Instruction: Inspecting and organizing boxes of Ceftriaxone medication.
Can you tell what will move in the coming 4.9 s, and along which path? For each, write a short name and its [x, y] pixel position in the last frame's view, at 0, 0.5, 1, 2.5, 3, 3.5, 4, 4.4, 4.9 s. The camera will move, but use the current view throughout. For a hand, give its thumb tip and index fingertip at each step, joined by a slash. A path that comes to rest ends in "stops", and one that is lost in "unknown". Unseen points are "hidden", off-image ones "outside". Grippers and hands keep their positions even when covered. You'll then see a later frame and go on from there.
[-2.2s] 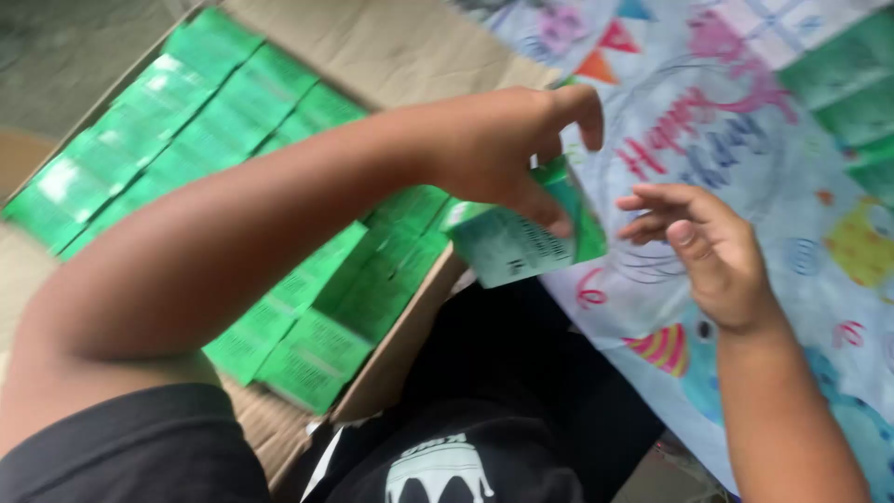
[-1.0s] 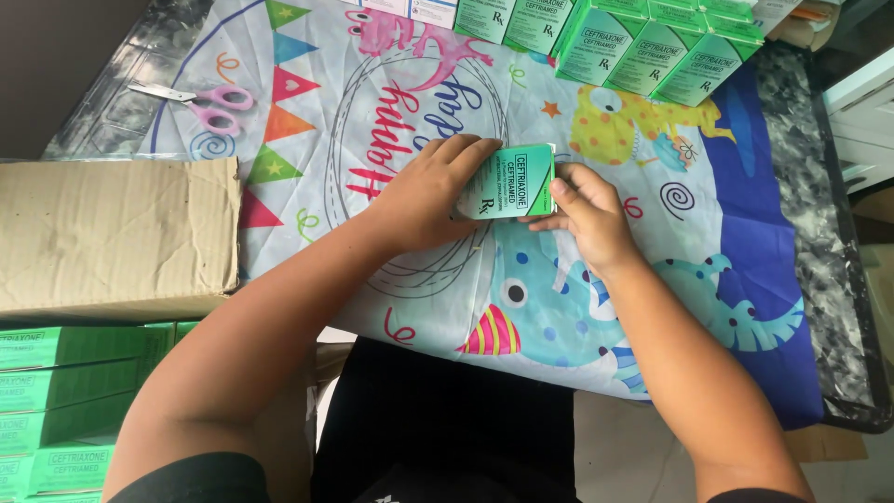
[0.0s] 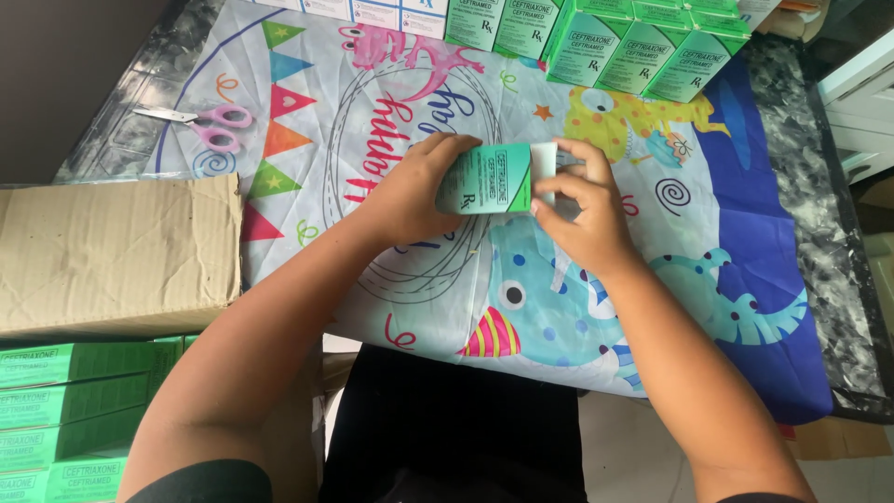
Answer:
green Ceftriaxone box: [489, 179] [496, 181] [513, 196] [415, 165] stops
white plastic tray: hidden hidden [559, 193] [537, 226] [545, 196] [545, 217] [534, 228] stops
clear glass ampoule: hidden hidden hidden hidden [553, 214] [551, 225] [545, 233] stops
left hand: [461, 218]/[480, 144] [456, 224]/[479, 145] [476, 241]/[494, 160] [520, 246]/[549, 176] [487, 221]/[505, 167] [526, 216]/[540, 197] [537, 181]/[532, 169] [539, 184]/[536, 172] [496, 176]/[537, 174]
right hand: [536, 207]/[538, 191] [536, 208]/[545, 145] [557, 200]/[535, 198] [557, 167]/[548, 180] [568, 155]/[560, 167] [557, 159]/[557, 169] [552, 172]/[550, 182] stops

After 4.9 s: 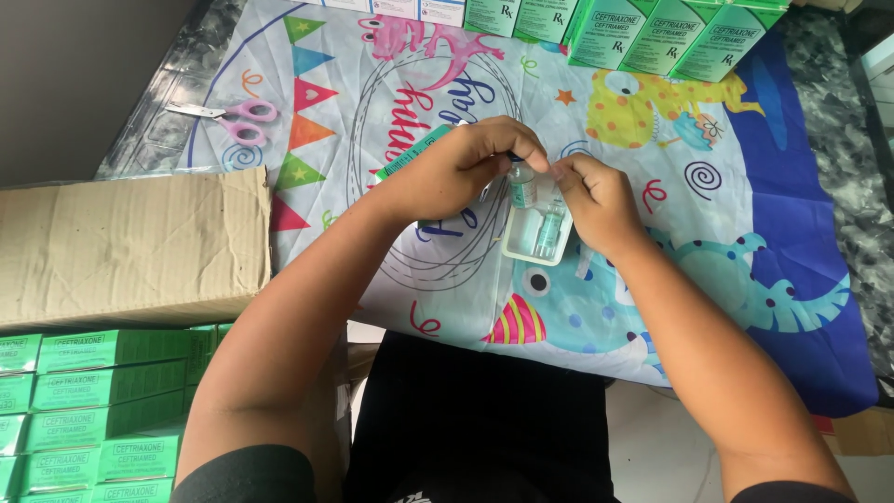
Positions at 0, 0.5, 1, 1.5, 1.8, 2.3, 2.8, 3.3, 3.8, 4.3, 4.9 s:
dark-capped glass vial: [522, 186] [521, 199] [522, 220] [510, 229] [510, 229] [510, 229] [510, 229] [510, 229] [510, 229] [510, 229] [517, 233]
clear glass ampoule: [549, 229] [547, 231] [546, 225] [540, 216] [539, 218] [556, 205] [562, 205] [556, 215] [556, 214] [540, 229] [540, 237]
left hand: [500, 170]/[542, 167] [538, 180]/[533, 160] [529, 201]/[542, 186] [511, 252]/[521, 189] [508, 254]/[516, 192] [500, 261]/[516, 200] [497, 270]/[520, 210] [496, 273]/[521, 213] [495, 273]/[520, 213] [494, 273]/[520, 212] [474, 187]/[485, 166]
right hand: [555, 169]/[553, 178] [551, 169]/[550, 180] [557, 163]/[554, 176] [552, 188]/[534, 177] [558, 198]/[542, 191] [580, 183]/[566, 158] [584, 176]/[592, 166] [574, 182]/[573, 171] [578, 184]/[563, 168] [547, 205]/[544, 178] [546, 213]/[549, 198]

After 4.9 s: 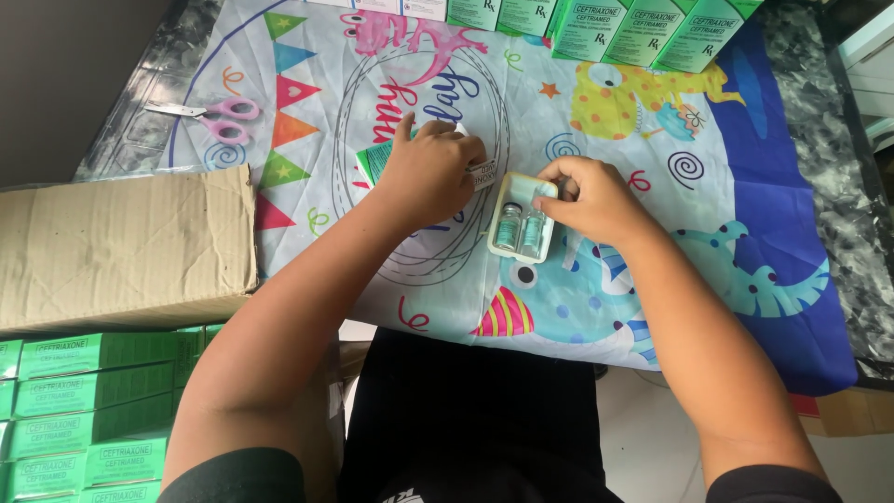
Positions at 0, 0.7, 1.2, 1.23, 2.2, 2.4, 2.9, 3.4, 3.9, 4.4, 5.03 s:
green Ceftriaxone box: [383, 159] [383, 159] [383, 159] [383, 159] [474, 187] [483, 188] [489, 194] [501, 193] [499, 183] [513, 163] [533, 180]
white plastic tray: [522, 217] [535, 204] [535, 199] [535, 199] [540, 166] [547, 160] [542, 174] [540, 167] hidden hidden [539, 165]
dark-capped glass vial: [508, 226] hidden hidden hidden [510, 165] [516, 158] hidden hidden hidden hidden hidden
clear glass ampoule: [532, 231] hidden hidden hidden [518, 186] [523, 180] hidden hidden hidden hidden hidden
folded paper leaflet: [482, 175] [536, 187] [542, 182] [542, 182] [550, 173] [558, 167] [538, 183] [529, 176] hidden hidden hidden
left hand: [464, 182]/[475, 160] [511, 201]/[512, 181] [502, 242]/[518, 213] [500, 239]/[519, 212] [484, 227]/[485, 144] [487, 225]/[498, 132] [499, 224]/[515, 131] [509, 221]/[524, 131] [505, 212]/[509, 116] [526, 182]/[490, 102] [513, 205]/[509, 148]
right hand: [537, 206]/[540, 191] [545, 190]/[552, 177] [537, 189]/[530, 183] [537, 188]/[532, 183] [557, 172]/[552, 149] [563, 165]/[565, 139] [541, 187]/[544, 138] [523, 191]/[536, 145] [525, 183]/[521, 165] [560, 166]/[576, 109] [581, 149]/[571, 132]

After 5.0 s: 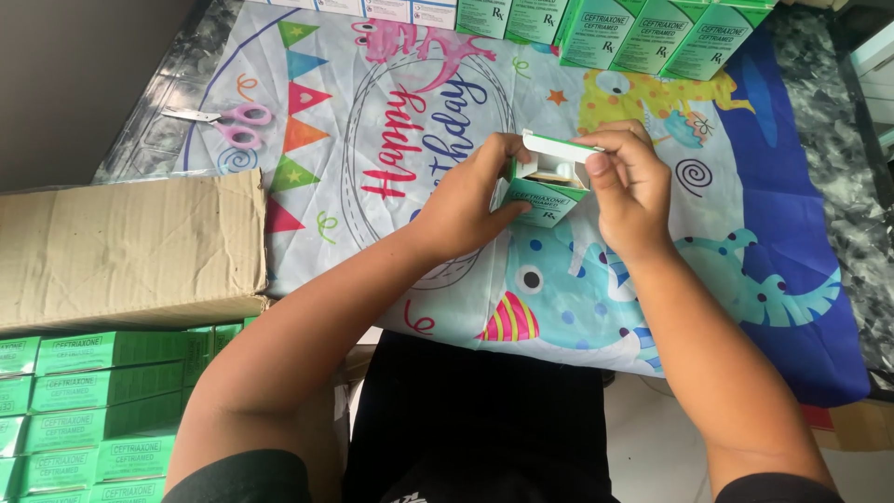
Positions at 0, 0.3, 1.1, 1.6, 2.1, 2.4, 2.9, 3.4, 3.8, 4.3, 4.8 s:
green Ceftriaxone box: [546, 187] [540, 184] [529, 177] [553, 108] [583, 45] [586, 33] hidden hidden hidden hidden hidden
green Ceftriaxone box: hidden hidden hidden hidden hidden hidden outside outside outside [443, 287] [545, 179]
left hand: [523, 212]/[521, 156] [522, 206]/[508, 128] [511, 205]/[520, 156] [530, 130]/[516, 96] [556, 55]/[546, 29] [536, 48]/outside outside outside outside [473, 286]/[471, 157] [518, 230]/[530, 140]
right hand: [593, 158]/[583, 141] [568, 169]/[567, 155] [547, 179]/[553, 158] [563, 136]/[576, 127] [589, 64]/[601, 79] [577, 72]/[593, 86] [378, 277]/[372, 256] [423, 221]/[418, 206] [407, 255]/[400, 232] [508, 280]/[482, 231] [579, 171]/[563, 169]

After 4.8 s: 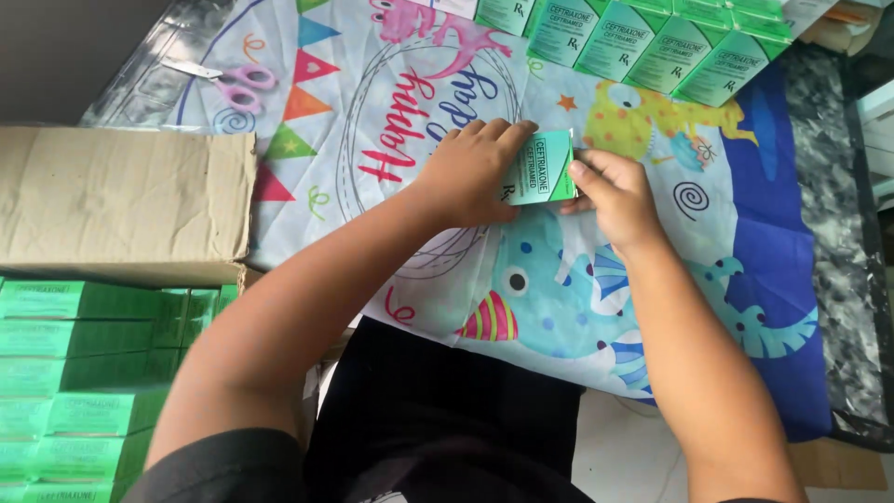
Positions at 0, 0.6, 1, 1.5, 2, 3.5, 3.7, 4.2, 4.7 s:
green Ceftriaxone box: [539, 168] [537, 163] [533, 153] [535, 162] [549, 163] [556, 164] [552, 159] [525, 136] [466, 124]
white plastic tray: hidden hidden hidden hidden hidden [597, 157] [610, 157] [619, 153] [585, 187]
dark-capped glass vial: hidden hidden hidden hidden hidden hidden [590, 144] [604, 145] [569, 194]
clear glass ampoule: hidden hidden hidden hidden hidden hidden hidden [609, 170] [590, 203]
left hand: [508, 215]/[528, 127] [511, 210]/[527, 122] [516, 201]/[522, 113] [512, 203]/[530, 117] [508, 204]/[552, 123] [520, 209]/[558, 111] [519, 203]/[553, 107] [512, 188]/[511, 103] [543, 173]/[588, 149]
right hand: [574, 164]/[559, 161] [595, 155]/[569, 152] [598, 160]/[581, 164] [580, 180]/[574, 128] [584, 174]/[571, 173] [583, 171]/[592, 173] [622, 145]/[613, 145] [664, 128]/[643, 139] [617, 133]/[610, 166]

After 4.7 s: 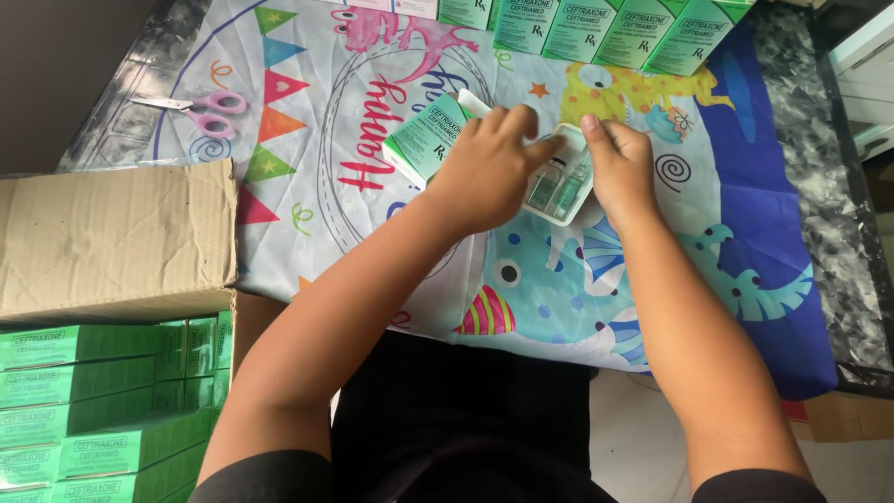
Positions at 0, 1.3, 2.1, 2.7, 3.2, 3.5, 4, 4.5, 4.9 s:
white plastic tray: [562, 176] [537, 212] [537, 211] [536, 210] [541, 208] [540, 206] [531, 169] [529, 170] [536, 195]
dark-capped glass vial: [546, 184] [534, 176] [539, 168] [529, 175] [535, 183] [528, 207] [512, 179] [512, 179] [518, 202]
clear glass ampoule: [568, 191] [548, 218] [548, 218] [547, 218] [550, 216] [550, 214] [536, 184] [543, 182] [573, 181]
left hand: [517, 167]/[558, 139] [547, 160]/[536, 150] [533, 149]/[555, 129] [516, 167]/[534, 161] [537, 173]/[544, 151] [537, 186]/[543, 175] [517, 171]/[529, 150] [518, 169]/[522, 149] [526, 193]/[534, 178]
right hand: [587, 119]/[583, 152] [553, 147]/[552, 172] [558, 148]/[557, 173] [552, 147]/[560, 176] [556, 145]/[547, 163] [557, 143]/[560, 172] [565, 170]/[548, 160] [562, 163]/[557, 151] [599, 135]/[604, 130]

